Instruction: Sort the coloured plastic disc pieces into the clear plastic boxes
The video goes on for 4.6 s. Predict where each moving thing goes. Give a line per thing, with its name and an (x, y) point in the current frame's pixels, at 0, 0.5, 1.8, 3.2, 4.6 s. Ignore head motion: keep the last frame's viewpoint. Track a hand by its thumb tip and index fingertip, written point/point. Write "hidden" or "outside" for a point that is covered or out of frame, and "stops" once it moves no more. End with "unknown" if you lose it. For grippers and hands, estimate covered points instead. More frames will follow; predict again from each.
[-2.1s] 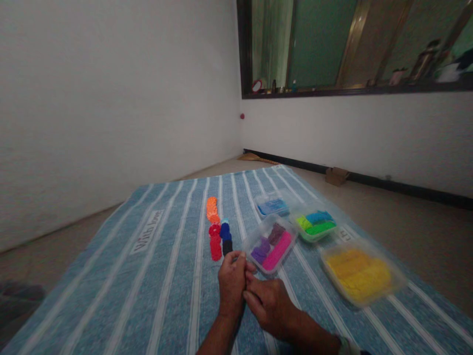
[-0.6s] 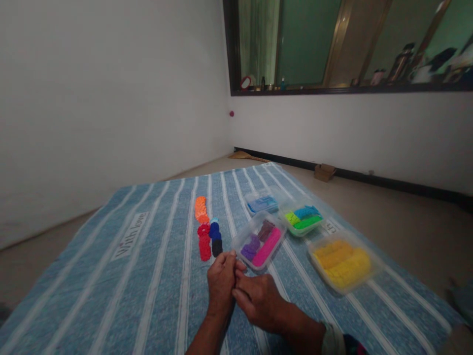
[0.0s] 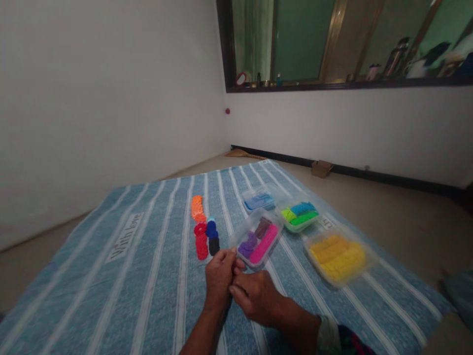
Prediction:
clear plastic box of purple, brown and pink discs: (258, 241) (258, 240) (258, 241) (255, 247) (237, 280)
clear plastic lid: (258, 236) (257, 235) (258, 236) (255, 241) (237, 273)
left hand: (237, 248)/(237, 262) (238, 246)/(240, 259) (238, 246)/(240, 259) (236, 252)/(237, 263) (214, 289)/(214, 307)
right hand: (232, 290)/(232, 293) (230, 291)/(231, 290) (230, 291)/(234, 291) (278, 251)/(276, 246) (297, 225)/(298, 225)

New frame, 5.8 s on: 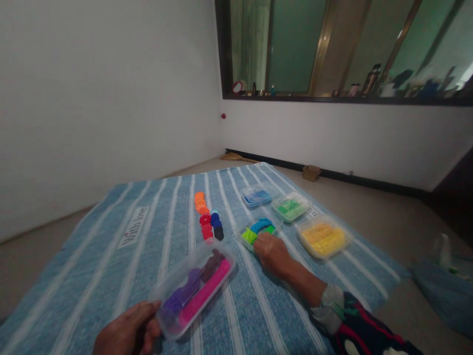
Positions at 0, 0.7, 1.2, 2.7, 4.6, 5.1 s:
clear plastic box of purple, brown and pink discs: (196, 289) (185, 296) (189, 298) (180, 300) hidden hidden
clear plastic lid: (194, 282) (183, 289) (187, 289) (178, 292) hidden hidden
clear plastic box of lime, blue and green discs: (259, 234) (259, 236) (261, 238) (259, 240) (257, 242) (256, 243)
left hand: (163, 299)/(158, 324) (145, 306)/(134, 343) (146, 310)/(138, 340) (137, 309)/(129, 338) unknown
right hand: (257, 246)/(257, 252) (255, 255)/(252, 259) (256, 260)/(253, 263) (256, 260)/(254, 267) (246, 268)/(248, 275) (247, 268)/(248, 276)

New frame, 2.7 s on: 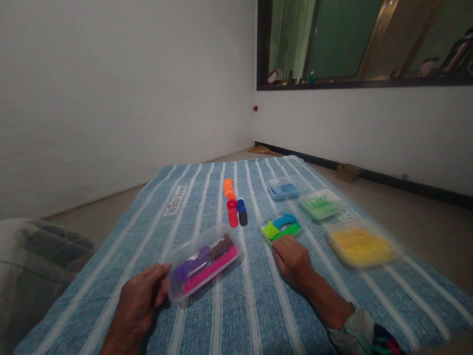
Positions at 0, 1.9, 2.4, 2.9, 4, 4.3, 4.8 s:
clear plastic box of purple, brown and pink discs: (205, 266) hidden hidden hidden (200, 252) (204, 253) (204, 253)
clear plastic lid: (203, 259) hidden hidden hidden (195, 244) (188, 230) (190, 226)
right hand: (276, 248)/(273, 254) (265, 253)/(266, 260) (266, 253)/(266, 261) (267, 256)/(266, 263) (266, 256)/(264, 262) (267, 260)/(263, 262) (267, 262)/(263, 264)

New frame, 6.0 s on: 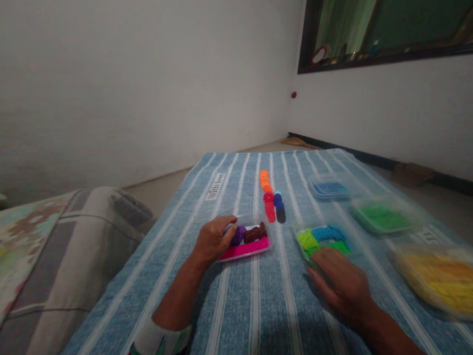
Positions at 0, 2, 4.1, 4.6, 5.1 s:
left hand: (234, 226)/(238, 222) (243, 228)/(248, 233) (236, 229)/(241, 216) (234, 231)/(239, 214) (239, 228)/(241, 219)
right hand: (312, 271)/(310, 261) (313, 266)/(304, 266) (312, 261)/(311, 268) stops

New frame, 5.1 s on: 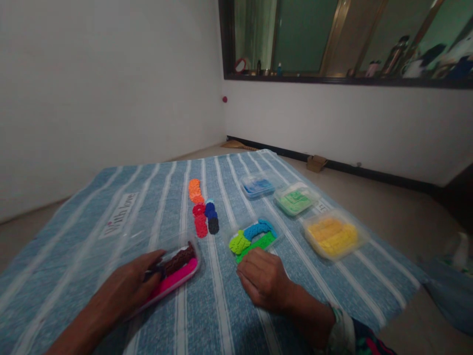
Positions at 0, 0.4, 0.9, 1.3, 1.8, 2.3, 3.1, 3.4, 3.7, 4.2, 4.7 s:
left hand: (157, 271)/(164, 254) (156, 267)/(159, 259) (157, 267)/(161, 260) (155, 267)/(158, 260) (155, 267)/(157, 260) (155, 267)/(156, 259) (153, 270)/(155, 260) (154, 269)/(158, 260) (153, 268)/(158, 261) (100, 259)/(101, 252) (103, 259)/(103, 253)

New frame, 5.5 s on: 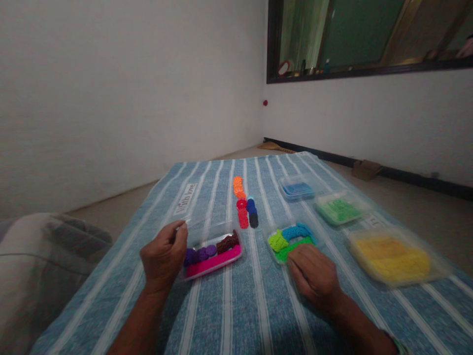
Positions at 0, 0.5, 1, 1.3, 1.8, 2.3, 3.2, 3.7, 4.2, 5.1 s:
left hand: (183, 226)/(183, 222) (193, 231)/(197, 227) (187, 237)/(194, 232) (184, 236)/(191, 231) (186, 237)/(193, 233) (189, 235)/(195, 232) (195, 231)/(198, 227) (277, 247)/(281, 245) (284, 239)/(287, 242) (285, 241)/(286, 243)
right hand: (293, 261)/(285, 264) (312, 241)/(310, 240) (212, 253)/(212, 256) (209, 252)/(206, 252) (209, 254)/(205, 254) (208, 255)/(205, 253) (242, 238)/(240, 235) (315, 221)/(309, 220) (309, 232)/(304, 224) unknown

